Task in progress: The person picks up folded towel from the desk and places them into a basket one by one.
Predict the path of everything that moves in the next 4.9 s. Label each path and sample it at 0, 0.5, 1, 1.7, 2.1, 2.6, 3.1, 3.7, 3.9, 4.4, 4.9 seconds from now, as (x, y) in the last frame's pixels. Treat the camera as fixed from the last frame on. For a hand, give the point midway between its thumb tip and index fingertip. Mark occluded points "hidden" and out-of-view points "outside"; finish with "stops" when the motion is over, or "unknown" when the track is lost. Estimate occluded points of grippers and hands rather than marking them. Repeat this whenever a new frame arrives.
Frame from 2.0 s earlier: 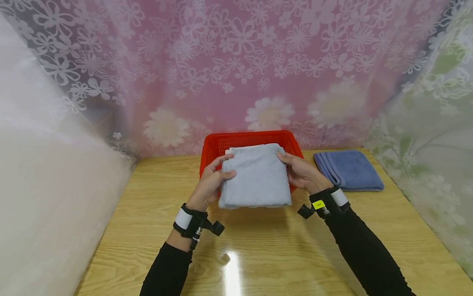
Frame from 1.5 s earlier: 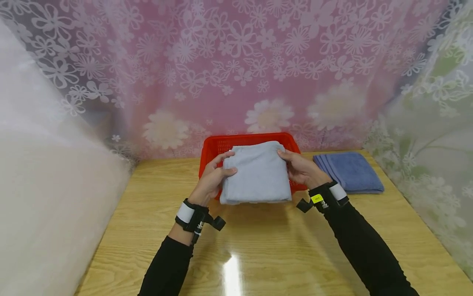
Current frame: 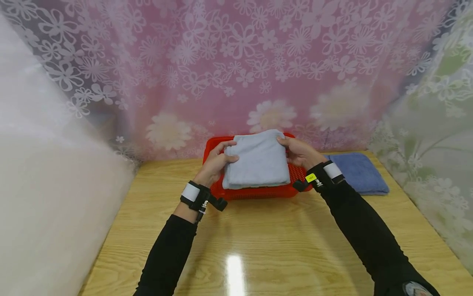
light gray-blue folded towel: (256, 160) (258, 157) (258, 151) (255, 148) (254, 148) (254, 153) (254, 158) stops
right hand: (278, 138) (278, 136) (278, 133) (275, 132) (274, 132) (274, 135) (274, 140) (273, 145) (273, 147) (272, 149) (272, 151)

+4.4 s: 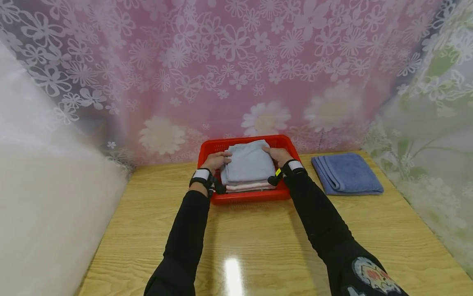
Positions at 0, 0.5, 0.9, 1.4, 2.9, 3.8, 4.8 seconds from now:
left hand: (235, 157) (235, 156) (236, 157) (236, 158) (236, 155) (226, 135) (235, 107)
right hand: (267, 151) (267, 153) (269, 156) (269, 154) (268, 156) (272, 130) (265, 97)

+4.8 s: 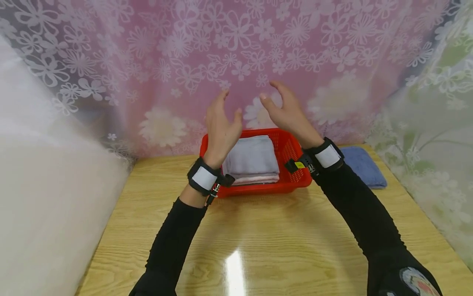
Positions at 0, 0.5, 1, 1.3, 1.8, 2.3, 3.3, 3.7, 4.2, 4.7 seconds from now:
left hand: (238, 99) (244, 111) (249, 132) (252, 153) (253, 176) (256, 194) (257, 218) (256, 220) (257, 224) (251, 215)
right hand: (269, 89) (267, 101) (267, 124) (267, 145) (268, 168) (262, 190) (264, 215) (267, 219) (279, 213) (295, 202)

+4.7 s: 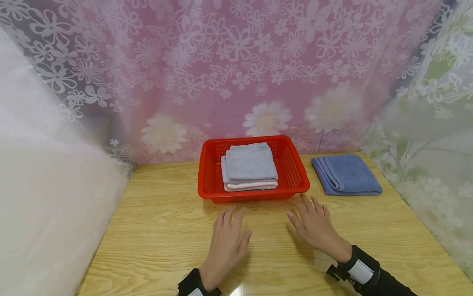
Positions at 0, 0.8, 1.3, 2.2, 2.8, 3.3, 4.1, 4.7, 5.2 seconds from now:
dark blue folded towel: (347, 174) (347, 174) (347, 174) (347, 174) (347, 174) (339, 176) (336, 176) (337, 178) (339, 185)
left hand: (251, 219) (236, 201) stops
right hand: (294, 206) (323, 179) (333, 170) (341, 163) (349, 162) (344, 163) (342, 165) (342, 169) (344, 174)

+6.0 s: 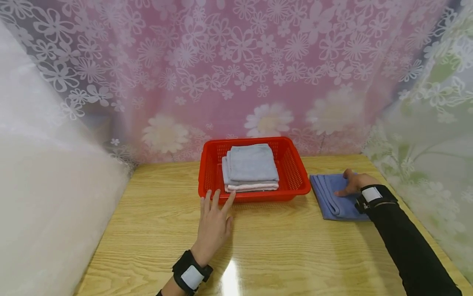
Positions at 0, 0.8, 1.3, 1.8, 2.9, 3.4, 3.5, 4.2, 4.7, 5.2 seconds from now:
dark blue folded towel: (341, 198) (344, 207) (343, 212) (339, 217) (332, 225) (331, 227) (330, 228) (316, 239) (306, 245) (296, 248)
left hand: (236, 204) (236, 205) (237, 205) (237, 206) (233, 206) (234, 209) (235, 211) (244, 224) (248, 228) (252, 231)
right hand: (345, 186) (343, 191) (339, 195) (337, 199) (331, 207) (330, 209) (329, 210) (317, 219) (309, 224) (301, 227)

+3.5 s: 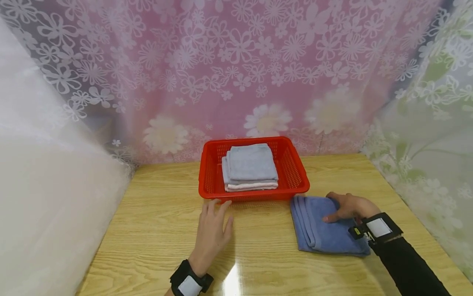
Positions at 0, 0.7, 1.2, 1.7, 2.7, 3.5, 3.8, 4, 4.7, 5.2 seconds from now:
dark blue folded towel: (329, 225) (315, 237) (305, 242) (295, 246) (284, 250) (279, 249) (277, 249) (277, 249) stops
left hand: (234, 209) (244, 222) (247, 226) (252, 230) (255, 233) (254, 230) (254, 231) (254, 231) (256, 238) (257, 237)
right hand: (328, 208) (316, 217) (308, 222) (300, 225) (292, 218) (300, 232) (295, 231) (289, 229) (285, 228) (286, 224)

